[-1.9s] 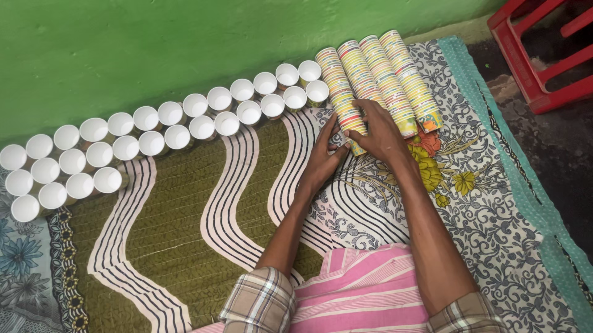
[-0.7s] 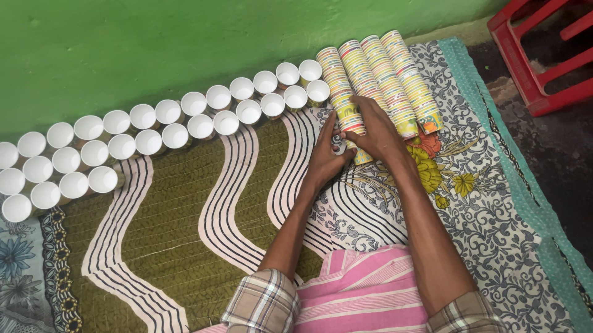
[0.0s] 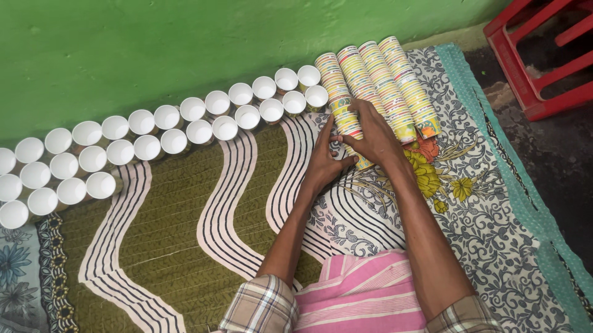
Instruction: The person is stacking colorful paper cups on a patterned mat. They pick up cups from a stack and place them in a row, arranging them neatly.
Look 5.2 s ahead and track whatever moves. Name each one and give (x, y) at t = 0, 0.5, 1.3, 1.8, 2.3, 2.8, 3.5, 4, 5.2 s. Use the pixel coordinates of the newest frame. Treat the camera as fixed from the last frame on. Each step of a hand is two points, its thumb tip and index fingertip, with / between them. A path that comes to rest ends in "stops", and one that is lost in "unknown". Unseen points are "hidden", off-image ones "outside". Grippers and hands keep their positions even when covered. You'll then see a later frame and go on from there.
short stack of colorful paper cups: (355, 143) (354, 140) (352, 152) (312, 164) (266, 186) (209, 217) (209, 207) stops
left hand: (359, 162)/(331, 114) (359, 163)/(334, 116) (344, 164)/(333, 133) (290, 156)/(298, 149) (247, 187)/(255, 180) (181, 228)/(185, 213) (187, 224)/(189, 216) (189, 225)/(190, 217) (196, 225)/(198, 218)
right hand: (338, 140)/(352, 102) (345, 146)/(353, 104) (345, 173)/(347, 120) (313, 186)/(305, 132) (273, 214)/(246, 160) (215, 243)/(189, 191) (221, 230)/(199, 188) (227, 225)/(203, 188) (203, 221)/(203, 188)

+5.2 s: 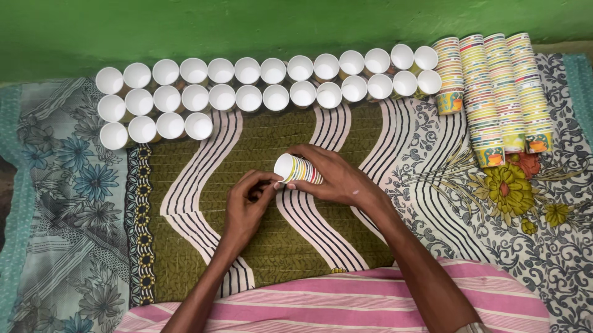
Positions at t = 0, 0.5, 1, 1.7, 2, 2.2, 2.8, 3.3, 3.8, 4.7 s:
short stack of colorful paper cups: (300, 171) (303, 173) (303, 173) (303, 174) (304, 174) (305, 174) (305, 174) (306, 173) (311, 167) (313, 168)
green patterned paper cup: hidden (271, 157) (229, 131) (230, 124) stops
left hand: (276, 188)/(278, 180) (255, 177)/(257, 167) (231, 157)/(228, 141) (236, 156)/(232, 135) (234, 155)/(228, 133) (234, 154)/(228, 134) (235, 153)/(228, 134) (240, 162)/(241, 149) (281, 181)/(285, 176) (283, 182)/(286, 176)
right hand: (290, 187)/(290, 151) (292, 189)/(290, 156) (292, 187)/(291, 156) (291, 188)/(291, 155) (292, 188)/(293, 157) (292, 188)/(292, 156) (293, 188)/(293, 157) (294, 187)/(293, 153) (300, 182)/(302, 151) (301, 182)/(302, 149)

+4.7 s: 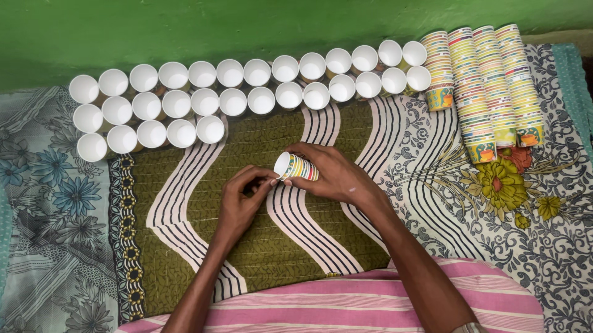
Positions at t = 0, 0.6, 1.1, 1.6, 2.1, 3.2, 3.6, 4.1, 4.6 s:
orange and green paper cup: (286, 166) (259, 148) (245, 143) (239, 131) stops
left hand: (272, 183)/(274, 177) (243, 166)/(244, 159) (238, 163)/(238, 154) (246, 165)/(238, 144) (247, 166)/(240, 143) (233, 161)/(234, 147) (241, 165)/(235, 144) (244, 168)/(245, 154) (283, 187)/(284, 179)

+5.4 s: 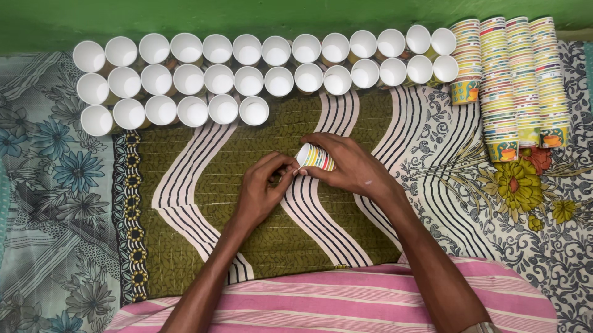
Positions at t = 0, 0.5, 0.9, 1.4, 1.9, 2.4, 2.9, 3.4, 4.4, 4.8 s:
yellow-green patterned paper cup: hidden hidden hidden (305, 153) (295, 144) (286, 140) (288, 116) (284, 112) stops
left hand: (293, 175)/(295, 166) (291, 172)/(293, 163) (293, 172)/(295, 164) (291, 172)/(292, 162) (278, 159)/(279, 151) (275, 156)/(275, 148) (280, 135)/(284, 127) (272, 134)/(281, 120) (271, 135)/(278, 120) (271, 139)/(269, 128)

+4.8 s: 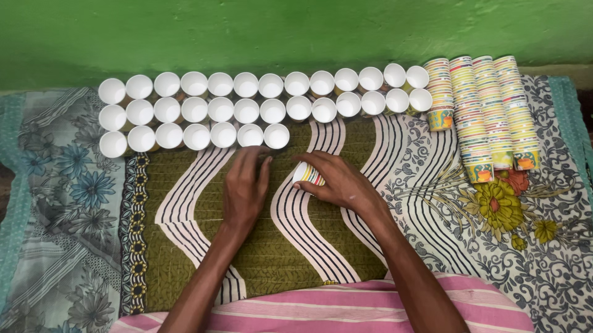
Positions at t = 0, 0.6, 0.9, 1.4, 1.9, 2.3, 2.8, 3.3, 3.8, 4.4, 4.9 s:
short stack of colorful paper cups: (310, 176) (309, 184) (297, 183) (263, 183) (259, 184) (260, 184) (260, 186) (257, 192) (240, 192) (224, 184) (215, 178)
lime green paper cup: hidden hidden hidden hidden hidden hidden hidden hidden (285, 151) (311, 132) (308, 135)
left hand: (266, 161)/(265, 152) (228, 187)/(226, 177) (257, 193)/(253, 179) (276, 204)/(251, 157) (272, 203)/(254, 157) (272, 204)/(254, 159) (272, 206)/(253, 159) (270, 208)/(249, 168) (256, 198)/(226, 163) (240, 189)/(207, 157) (232, 184)/(194, 154)
right hand: (296, 188)/(297, 158) (308, 203)/(296, 165) (289, 190)/(293, 160) (286, 166)/(275, 168) (288, 171)/(283, 166) (290, 170)/(285, 166) (288, 173)/(283, 169) (280, 181)/(275, 176) (304, 156)/(299, 152) (322, 147)/(318, 138) (324, 149)/(316, 140)

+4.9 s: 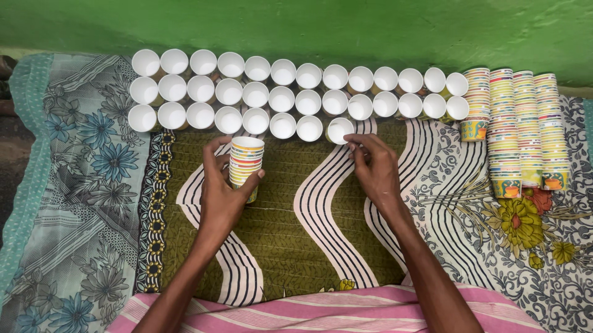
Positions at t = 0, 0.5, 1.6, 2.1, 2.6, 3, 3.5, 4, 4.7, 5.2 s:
short stack of colorful paper cups: (246, 166) (246, 165) (247, 165) (248, 165) (248, 165) (248, 166) (253, 166) (283, 180) stops
left hand: (262, 173)/(227, 139) (263, 173)/(228, 139) (264, 173)/(231, 139) (264, 173)/(232, 140) (265, 173)/(231, 140) (265, 174)/(231, 140) (268, 174)/(236, 141) (294, 200)/(280, 159) (296, 204)/(286, 167) (295, 204)/(285, 163)
right hand: (356, 147)/(348, 138) (355, 152)/(343, 138) (352, 149)/(341, 139) (350, 150)/(349, 141) (340, 162)/(337, 152) (340, 162)/(339, 150) (338, 163)/(337, 148) (322, 172)/(318, 167) (316, 188)/(311, 184) (316, 188)/(309, 183)

